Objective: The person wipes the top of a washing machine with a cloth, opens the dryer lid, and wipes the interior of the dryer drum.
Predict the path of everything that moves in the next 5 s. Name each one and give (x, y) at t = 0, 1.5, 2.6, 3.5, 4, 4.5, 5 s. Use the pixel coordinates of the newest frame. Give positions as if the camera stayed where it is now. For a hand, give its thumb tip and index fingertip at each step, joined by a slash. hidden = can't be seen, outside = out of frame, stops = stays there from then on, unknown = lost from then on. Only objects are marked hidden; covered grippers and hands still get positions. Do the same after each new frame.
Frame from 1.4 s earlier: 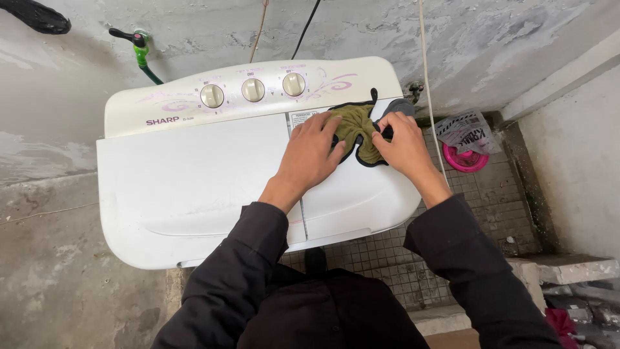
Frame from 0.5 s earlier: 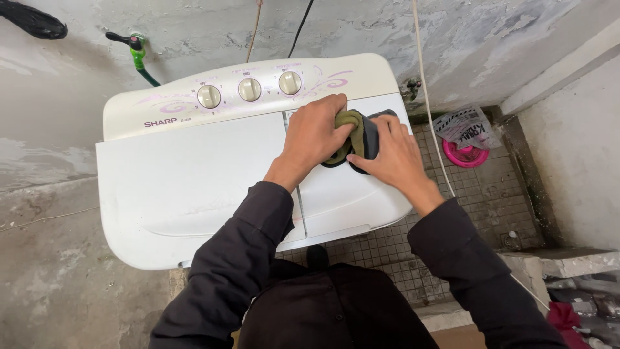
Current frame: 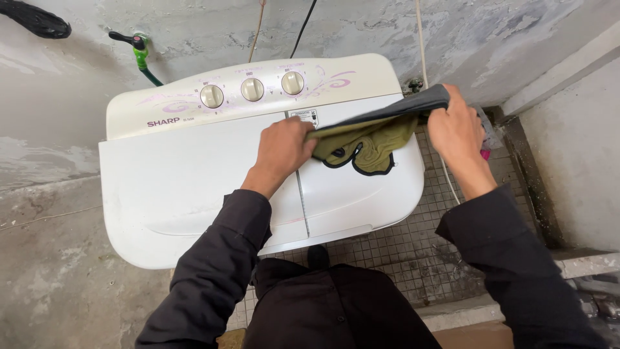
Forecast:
grey and olive cloth: (373, 134) (340, 134) (348, 118) (330, 130) (314, 135) (321, 138) (332, 83)
left hand: (313, 141)/(311, 133) (301, 144)/(280, 144) (241, 105)/(237, 89) (291, 121)/(273, 95) (295, 112)/(289, 92) (321, 126)/(302, 87) (295, 88)/(294, 82)
right hand: (441, 104)/(435, 92) (388, 125)/(394, 125) (459, 89)/(463, 75) (366, 119)/(380, 81) (336, 144)/(325, 112) (330, 123)/(321, 131) (370, 87)/(375, 75)

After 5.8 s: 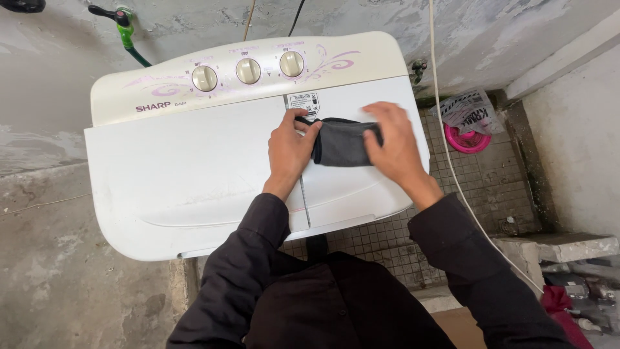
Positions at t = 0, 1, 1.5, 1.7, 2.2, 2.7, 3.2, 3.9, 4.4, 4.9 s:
grey and olive cloth: (344, 142) (320, 127) (370, 128) (347, 106) (329, 165) (325, 142) (397, 136) (375, 150) (347, 148) (398, 112)
left hand: (319, 125)/(305, 115) (289, 159)/(282, 135) (293, 167)/(279, 136) (294, 170)/(279, 137) (293, 173)/(278, 137) (292, 177)/(279, 139) (294, 172)/(277, 139) (298, 166)/(278, 138) (296, 164)/(276, 136) (294, 172)/(275, 144)
right hand: (373, 129)/(376, 106) (311, 150)/(310, 116) (363, 148)/(373, 116) (336, 127)/(349, 95) (327, 188)/(336, 158) (315, 161)/(328, 129) (393, 157)/(412, 130) (376, 173)/(378, 143) (346, 171)/(344, 139) (394, 132)/(403, 102)

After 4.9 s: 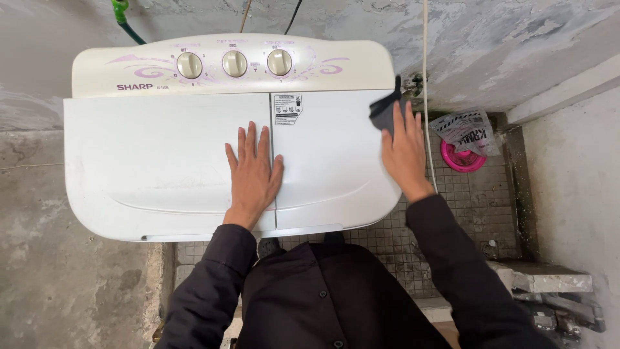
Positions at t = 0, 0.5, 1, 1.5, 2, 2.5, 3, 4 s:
grey and olive cloth: (391, 113) (318, 157) (275, 113) (323, 172) (297, 212) (388, 167) (384, 171) (398, 100)
left hand: (279, 159)/(263, 128) (270, 165)/(256, 136) (250, 177)/(237, 148) (262, 187)/(255, 156) (255, 186)/(258, 158) (296, 189)/(298, 161) (310, 184)/(310, 154) (324, 169)/(317, 141)
right hand: (385, 133)/(398, 104) (313, 183)/(311, 151) (272, 134)/(268, 101) (324, 195)/(321, 165) (300, 237)/(289, 213) (376, 186)/(391, 164) (374, 191)/(388, 167) (388, 114)/(410, 95)

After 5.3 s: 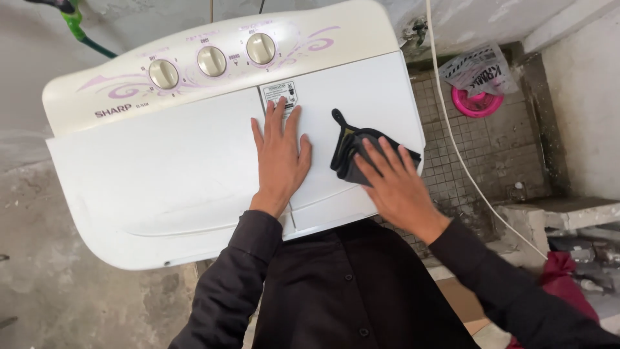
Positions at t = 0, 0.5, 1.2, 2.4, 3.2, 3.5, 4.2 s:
grey and olive cloth: (366, 155) (312, 120) (293, 77) (336, 200) (381, 173) (419, 165) (443, 189)
white dryer lid: (344, 141) (344, 141) (344, 141) (344, 141) (344, 141) (336, 138) (353, 151)
left hand: (304, 139)/(296, 109) (271, 142)/(266, 108) (254, 161)/(253, 126) (308, 176)/(317, 154) (326, 207)/(330, 175) (330, 213)/(331, 179) (335, 217)/(324, 178)
right hand: (364, 187)/(360, 154) (302, 147)/(307, 111) (294, 101)/(293, 72) (336, 233)/(335, 209) (378, 200)/(386, 173) (418, 177)/(426, 155) (457, 193)/(449, 172)

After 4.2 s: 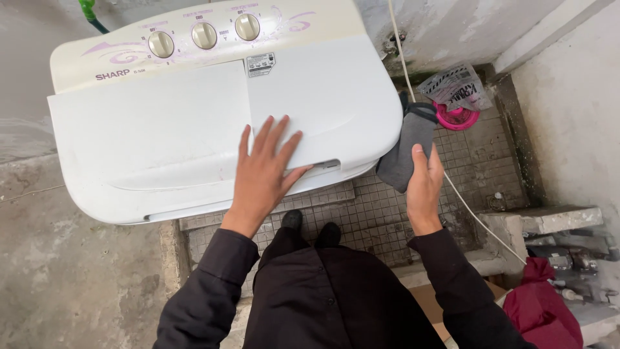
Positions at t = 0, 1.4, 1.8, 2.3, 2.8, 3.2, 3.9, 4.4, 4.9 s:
grey and olive cloth: (407, 145) outside outside outside (300, 27) (369, 20) outside (256, 22) (348, 79)
white dryer lid: (325, 105) outside outside outside stops
left hand: (310, 168)/(299, 131) outside outside outside (220, 33)/(224, 19) (295, 39)/(302, 16) (218, 2)/outside (218, 28)/outside (296, 95)/(294, 71)
right hand: (418, 145)/(412, 133) outside (258, 17)/outside (245, 4)/outside (317, 48)/(297, 32) (376, 31)/(372, 8) outside (266, 46)/(256, 14) (356, 95)/(347, 73)

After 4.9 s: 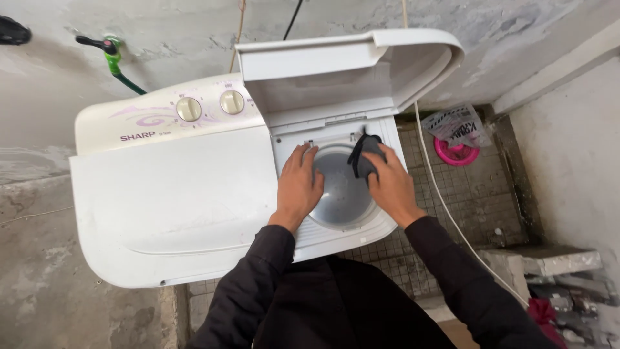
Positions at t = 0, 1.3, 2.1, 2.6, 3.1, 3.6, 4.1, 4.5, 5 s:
grey and olive cloth: (366, 156) (334, 183) (317, 198) (287, 158) (316, 200) (295, 168) (363, 155) (366, 183) (372, 130)
left hand: (316, 171)/(314, 148) (314, 181)/(308, 154) (284, 216)/(274, 190) (275, 215)/(254, 182) (274, 208)/(258, 183) (279, 209)/(263, 187) (313, 201)/(304, 175) (336, 185)/(325, 160) (336, 186)/(325, 160)
right hand: (373, 172)/(365, 150) (330, 212)/(322, 186) (320, 223)/(304, 200) (283, 179)/(274, 153) (318, 226)/(308, 200) (291, 193)/(285, 164) (361, 176)/(362, 149) (373, 203)/(358, 181) (366, 150)/(374, 121)

